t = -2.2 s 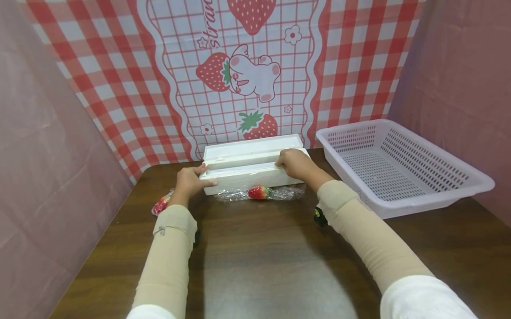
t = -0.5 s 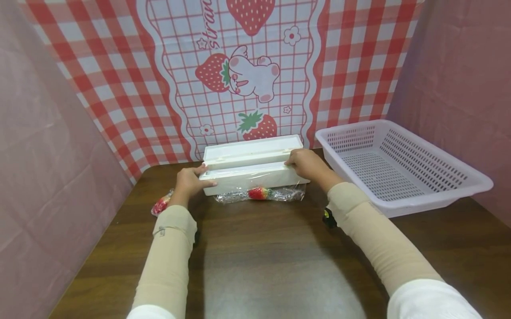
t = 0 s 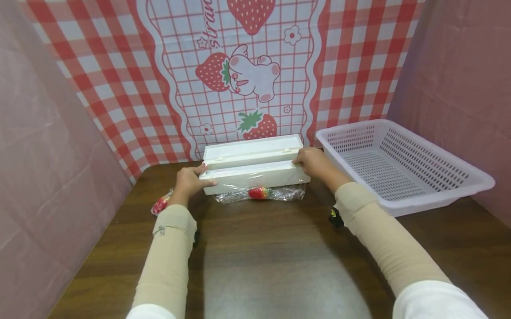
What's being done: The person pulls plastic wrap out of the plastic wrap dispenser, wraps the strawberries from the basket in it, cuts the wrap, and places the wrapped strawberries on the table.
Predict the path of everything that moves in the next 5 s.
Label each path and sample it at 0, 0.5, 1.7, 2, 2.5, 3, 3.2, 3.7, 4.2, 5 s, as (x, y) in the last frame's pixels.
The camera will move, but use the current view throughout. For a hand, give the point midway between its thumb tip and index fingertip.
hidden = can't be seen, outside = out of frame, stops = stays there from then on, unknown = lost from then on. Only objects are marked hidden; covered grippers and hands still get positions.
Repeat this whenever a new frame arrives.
strawberry in clear plastic wrap: (259, 193) (259, 193) (259, 193) (259, 193) (262, 201) (264, 212) stops
right hand: (299, 163) (306, 162) (279, 180) (268, 191) (270, 197) (273, 207) (272, 207) (275, 206) (283, 205) (283, 198)

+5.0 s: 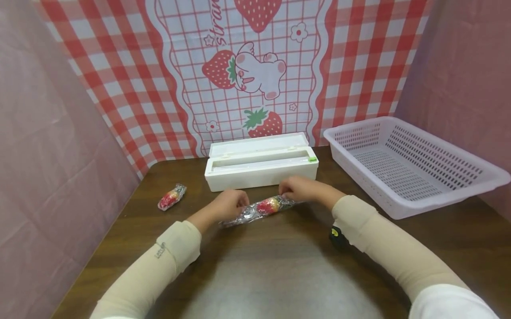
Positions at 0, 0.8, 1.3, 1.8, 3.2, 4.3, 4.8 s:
strawberry in clear plastic wrap: (268, 206) (268, 205) (267, 204) (267, 204) (276, 182) (279, 178) (277, 184)
left hand: (249, 208) (253, 213) (238, 218) (267, 203) (283, 189) (286, 177) (284, 184)
right hand: (287, 196) (289, 199) (307, 198) (308, 192) (295, 173) (286, 181) (283, 181)

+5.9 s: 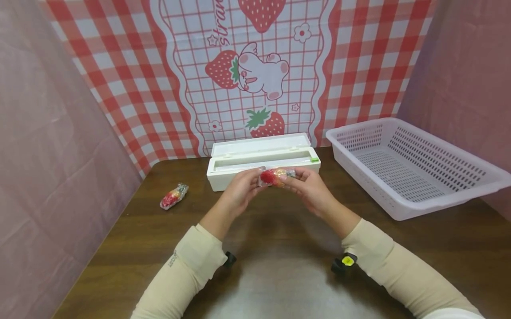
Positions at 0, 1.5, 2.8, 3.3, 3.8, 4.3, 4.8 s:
strawberry in clear plastic wrap: (272, 176) (273, 187) (243, 192) (214, 197) (203, 200) (188, 199) (188, 196)
left hand: (270, 171) (273, 182) (249, 194) (222, 197) (209, 201) (194, 200) (192, 199)
right hand: (285, 174) (289, 180) (287, 191) (294, 199) (297, 206) stops

